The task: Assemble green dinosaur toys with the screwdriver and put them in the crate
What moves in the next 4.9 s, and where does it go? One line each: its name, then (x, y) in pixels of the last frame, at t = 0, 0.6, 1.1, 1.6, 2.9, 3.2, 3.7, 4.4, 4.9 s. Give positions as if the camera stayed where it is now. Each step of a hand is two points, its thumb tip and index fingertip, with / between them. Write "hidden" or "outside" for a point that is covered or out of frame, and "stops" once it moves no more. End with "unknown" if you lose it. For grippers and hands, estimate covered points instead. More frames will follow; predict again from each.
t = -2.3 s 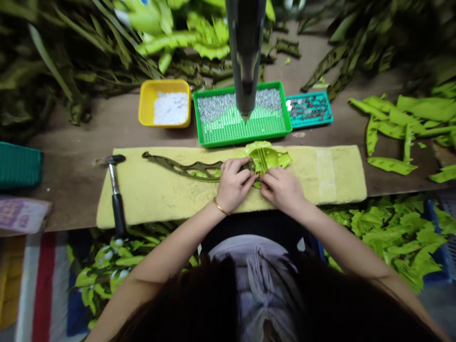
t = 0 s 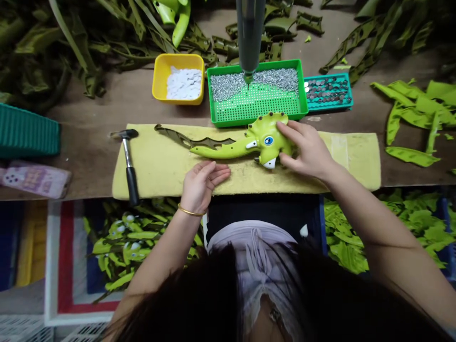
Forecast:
dark olive wing frame: (191, 142) (189, 140) (190, 123) (185, 147) (193, 144) (194, 132) (198, 130) (193, 138) (180, 123)
lime dinosaur head shell, hollow half: hidden hidden hidden (268, 144) hidden (289, 140) (285, 146) (279, 141) hidden
lime dinosaur head shell with blue eye: (269, 141) (267, 142) (283, 141) (271, 150) (278, 148) (283, 147) (283, 152) (278, 149) (276, 145)
second dark olive wing frame: hidden hidden hidden hidden (394, 23) (404, 77) (454, 160) (450, 119) (432, 117)
left hand: (216, 163)/(215, 167) (219, 153)/(217, 156) (209, 140)/(192, 130) (246, 152)/(247, 139) (288, 153)/(278, 127) (285, 159)/(280, 135) (288, 159)/(284, 139) (287, 159)/(281, 135) (275, 153)/(281, 137)
right hand: (283, 155)/(277, 124) (279, 157)/(275, 128) (305, 126)/(299, 147) (292, 155)/(288, 141) (395, 26)/(369, 60) (337, 110)/(325, 116) (303, 157)/(302, 137) (294, 152)/(295, 142) (272, 48)/(282, 43)

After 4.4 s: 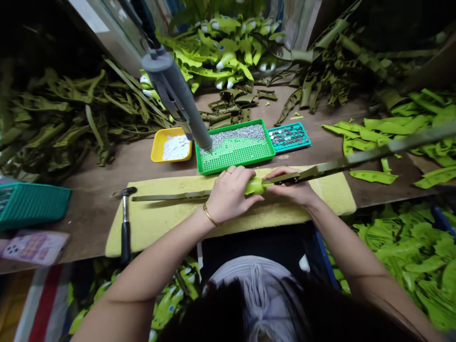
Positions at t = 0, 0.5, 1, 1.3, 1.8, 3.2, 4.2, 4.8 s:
dark olive wing frame: (178, 197) (170, 187) (167, 185) (153, 195) (147, 204) (201, 185) (201, 194) (200, 192)
lime dinosaur head shell with blue eye: (253, 190) (252, 187) (251, 177) (249, 174) (241, 183) (243, 175) (245, 189) (246, 182)
second dark olive wing frame: (363, 158) (354, 156) (340, 124) (311, 115) (308, 115) (323, 133) (316, 153) (322, 142)
short dark olive grip cover: hidden hidden (313, 100) (279, 172) (271, 159) hidden hidden hidden
lime curved wing cover, hollow side: (373, 177) (373, 177) (373, 177) (373, 177) (373, 177) (374, 171) (306, 167) (304, 163)
left hand: (262, 198)/(253, 179) (251, 194)/(255, 179) (254, 186)/(255, 169) (257, 177)/(255, 163) (257, 176)/(255, 163) (291, 174)/(285, 163) (289, 187)/(291, 165) (293, 185)/(288, 171)
right hand: (266, 192)/(266, 183) (241, 115)/(248, 110) (312, 109)/(320, 101) (277, 181)/(280, 171) (263, 169)/(279, 149) (364, 175)/(369, 172) (324, 154)/(303, 153) (308, 171)/(301, 174)

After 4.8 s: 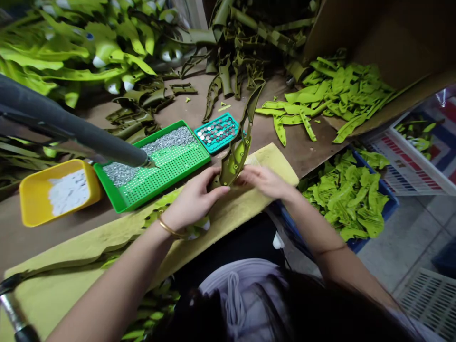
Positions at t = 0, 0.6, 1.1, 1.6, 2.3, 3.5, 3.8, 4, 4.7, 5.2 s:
dark olive wing frame: (89, 262) (63, 256) (66, 254) (65, 258) (72, 257) (83, 262) (93, 253) (89, 259) (47, 269) outside
lime dinosaur head shell with blue eye: (175, 207) (147, 219) (150, 219) (149, 224) (151, 224) (174, 245) (181, 230) (177, 230) (144, 236) (102, 257)
second dark olive wing frame: (244, 133) (232, 161) (232, 164) (238, 154) (237, 157) (241, 155) (244, 147) (234, 140) (236, 159) (191, 195)
lime curved wing cover, hollow side: (237, 160) (226, 175) (227, 175) hidden hidden hidden hidden hidden hidden hidden
lime curved wing cover, smooth side: (269, 112) (268, 112) (265, 94) (221, 191) (219, 195) (220, 203) (233, 181) (227, 171) (216, 198) (177, 216)
grey electric screwdriver: (64, 128) (64, 128) (64, 128) (64, 128) (64, 128) (64, 128) (64, 128) (64, 128) (64, 128) (88, 120)
left hand: (231, 189)/(226, 172) (220, 195)/(217, 185) (220, 200)/(222, 189) (225, 198)/(219, 198) (224, 200)/(221, 197) (249, 180)/(231, 178) (231, 190)/(217, 192) (218, 185)/(208, 191) (211, 215)/(204, 199) (171, 233)/(175, 216)
right hand: (239, 169)/(239, 172) (281, 108)/(280, 106) (267, 104)/(272, 103) (223, 194)/(221, 176) (222, 198)/(215, 186) (233, 175)/(247, 186) (236, 167)/(246, 182) (210, 192)/(221, 200) (119, 130)/(113, 118) (26, 151)/(59, 140)

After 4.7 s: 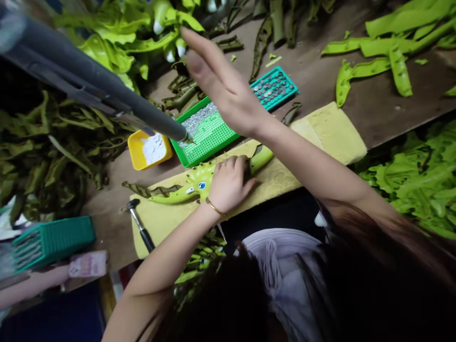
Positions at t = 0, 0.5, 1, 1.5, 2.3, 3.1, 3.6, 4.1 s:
dark olive wing frame: (150, 191) (109, 203) (108, 205) (106, 206) (113, 202) (108, 206) stops
lime dinosaur head shell with blue eye: (202, 183) (176, 194) (178, 194) (174, 195) (179, 194) stops
second dark olive wing frame: (286, 118) (237, 155) (228, 155) (232, 149) (235, 150) (225, 156) hidden hidden
lime curved wing cover, smooth side: (262, 158) (236, 167) (230, 167) (232, 163) (235, 165) (227, 166) (229, 170) (226, 170)
grey electric screwdriver: (93, 81) (145, 71) (183, 71) (212, 84) (219, 103) (160, 81) (166, 134) (188, 157)
left hand: (255, 176)/(249, 160) (221, 185)/(223, 173) (219, 182)/(215, 176) (220, 182)/(216, 175) (220, 181)/(217, 174) (219, 181)/(214, 172) (222, 180)/(217, 172) (222, 181)/(216, 175)
right hand: (189, 62)/(180, 58) (128, 93)/(145, 88) (164, 89)/(175, 86) (192, 72)/(188, 71) (203, 133)/(210, 119) (150, 104)/(168, 96) (167, 146)/(162, 125) (186, 180)/(188, 153)

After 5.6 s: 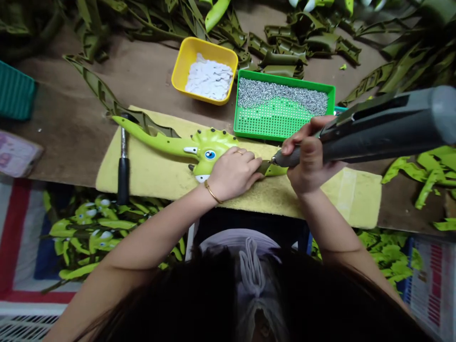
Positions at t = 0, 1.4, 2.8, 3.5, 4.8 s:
dark olive wing frame: (120, 110) (127, 107) (128, 107) (128, 107) (138, 113)
lime dinosaur head shell with blue eye: (210, 155) (224, 153) (227, 154) (227, 154) (233, 155)
second dark olive wing frame: hidden hidden (328, 151) (316, 154) hidden
lime curved wing cover, smooth side: (277, 170) hidden hidden (303, 166) hidden
grey electric screwdriver: (370, 131) (348, 148) (323, 48) (317, 90) (255, 161)
left hand: (263, 174)/(258, 163) (221, 167)/(208, 168) (221, 168)/(211, 171) (222, 168)/(212, 170) (235, 185)/(217, 167)
right hand: (302, 145)/(315, 125) (325, 158)/(325, 116) (284, 50)/(288, 58) (252, 118)/(261, 108) (240, 186)/(239, 130)

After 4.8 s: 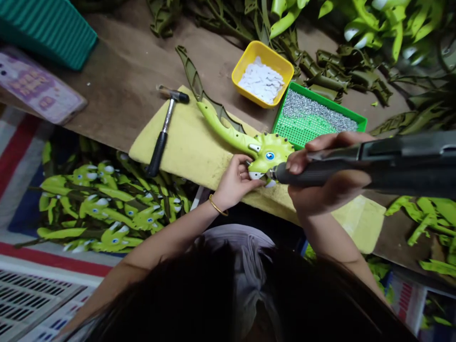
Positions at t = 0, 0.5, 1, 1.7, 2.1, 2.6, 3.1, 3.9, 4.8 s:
dark olive wing frame: (202, 97) (201, 96) (200, 99) (208, 107) (217, 114) (218, 115) (219, 117) (219, 116) (222, 121)
lime dinosaur head shell with blue eye: (270, 156) (270, 156) (269, 157) (275, 165) (285, 168) (277, 173) (286, 170) (275, 176) (288, 173)
second dark olive wing frame: hidden hidden hidden (362, 178) (365, 178) (362, 178) (358, 178) (345, 177) (359, 179)
lime curved wing cover, smooth side: hidden hidden hidden hidden (359, 187) (344, 188) (353, 186) (338, 188) (354, 188)
grey electric screwdriver: (378, 166) (365, 174) (353, 180) (381, 83) (421, 106) (388, 152) (379, 67) (366, 110) (360, 63)
left hand: (266, 184)/(250, 163) (266, 183)/(250, 163) (265, 185)/(252, 166) (247, 146)/(233, 143) (254, 145)/(238, 144) (255, 146)/(239, 145) (256, 147)/(241, 146) (252, 145)/(241, 146) (237, 132)/(229, 134)

